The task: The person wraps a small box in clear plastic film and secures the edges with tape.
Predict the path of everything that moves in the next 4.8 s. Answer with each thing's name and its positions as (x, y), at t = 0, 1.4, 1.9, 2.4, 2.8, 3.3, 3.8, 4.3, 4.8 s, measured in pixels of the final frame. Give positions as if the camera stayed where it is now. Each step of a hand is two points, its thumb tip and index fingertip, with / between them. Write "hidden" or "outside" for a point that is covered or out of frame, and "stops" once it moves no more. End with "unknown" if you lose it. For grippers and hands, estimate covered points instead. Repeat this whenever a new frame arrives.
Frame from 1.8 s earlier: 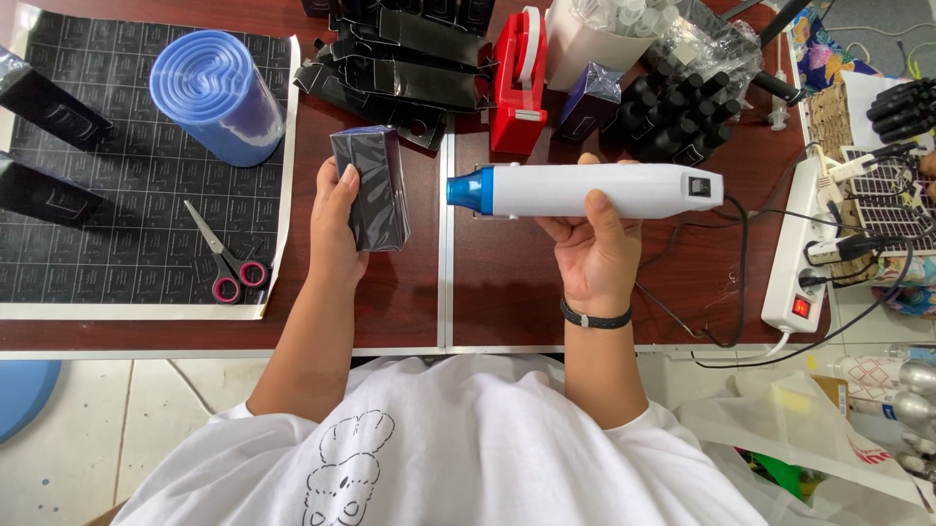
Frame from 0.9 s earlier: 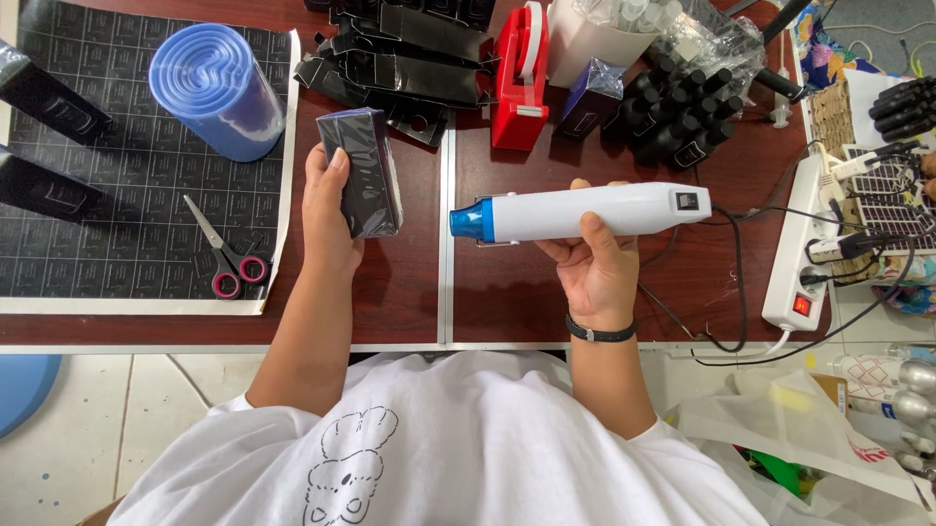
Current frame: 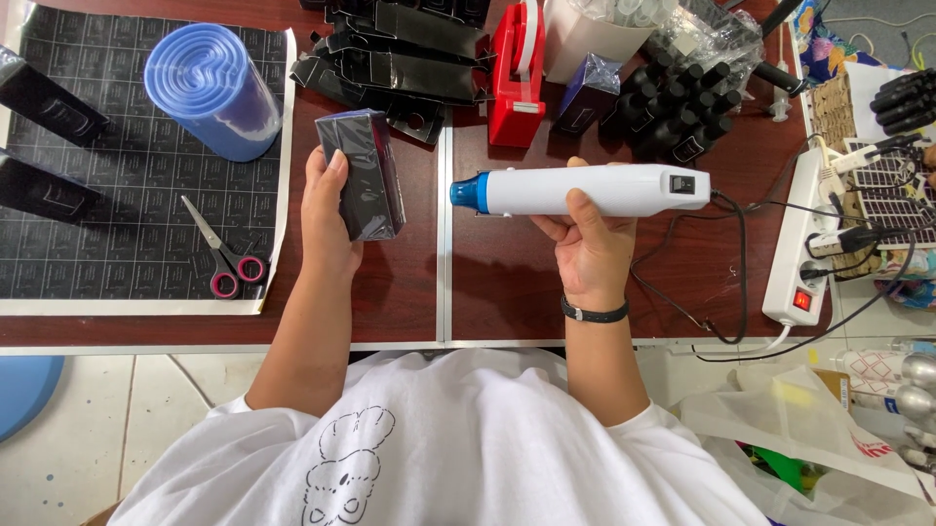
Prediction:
small black box in clear film: (361, 174) (356, 173) (359, 172) (359, 170) (366, 184) (369, 194) (372, 194) stops
white heat gun with blue nozzle: (581, 191) (583, 194) (582, 204) (609, 183) (600, 201) (601, 181) (605, 161) (597, 160) (595, 164)
left hand: (339, 154)/(348, 148) (333, 154)/(345, 149) (333, 156)/(343, 145) (320, 154)/(350, 142) (356, 162)/(358, 160) (362, 171)/(362, 167) (366, 171)/(365, 157) (366, 179)/(367, 164) (366, 180)/(364, 162)
right hand: (575, 193)/(606, 170) (585, 199)/(613, 176) (575, 210)/(612, 185) (610, 183)/(640, 166) (616, 203)/(631, 184) (614, 182)/(632, 166) (610, 162)/(635, 152) (605, 162)/(627, 151) (606, 168)/(632, 144)

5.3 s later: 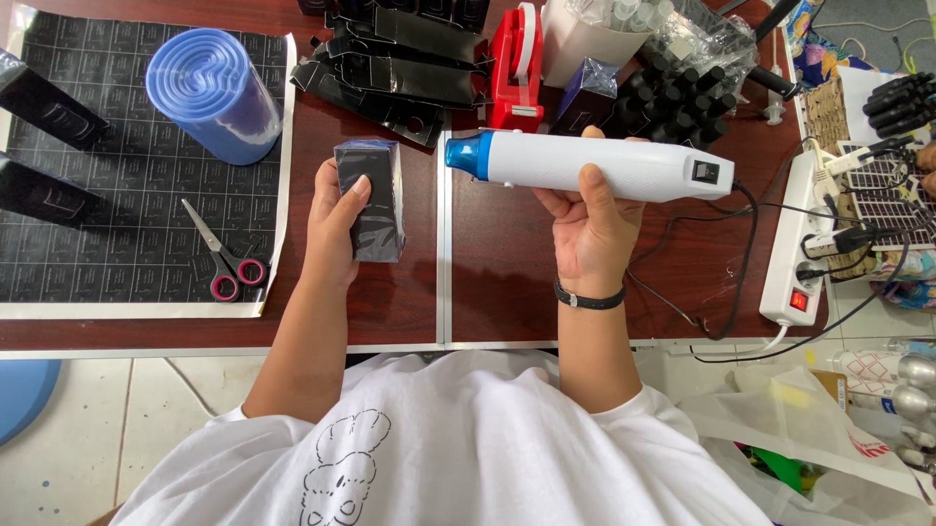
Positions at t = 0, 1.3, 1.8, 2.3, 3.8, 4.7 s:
small black box in clear film: (369, 200) (353, 180) (344, 171) (343, 169) (345, 174) (345, 183)
white heat gun with blue nozzle: (589, 165) (576, 190) (563, 209) (574, 209) (609, 191) (570, 211)
left hand: (361, 180)/(359, 164) (340, 160)/(338, 147) (330, 151)/(330, 136) (328, 146)/(326, 130) (327, 160)/(322, 152) (327, 149)/(328, 140)
right hand: (592, 170)/(626, 144) (580, 197)/(613, 164) (559, 218)/(599, 183) (567, 217)/(606, 186) (611, 190)/(636, 180) (577, 214)/(600, 190)

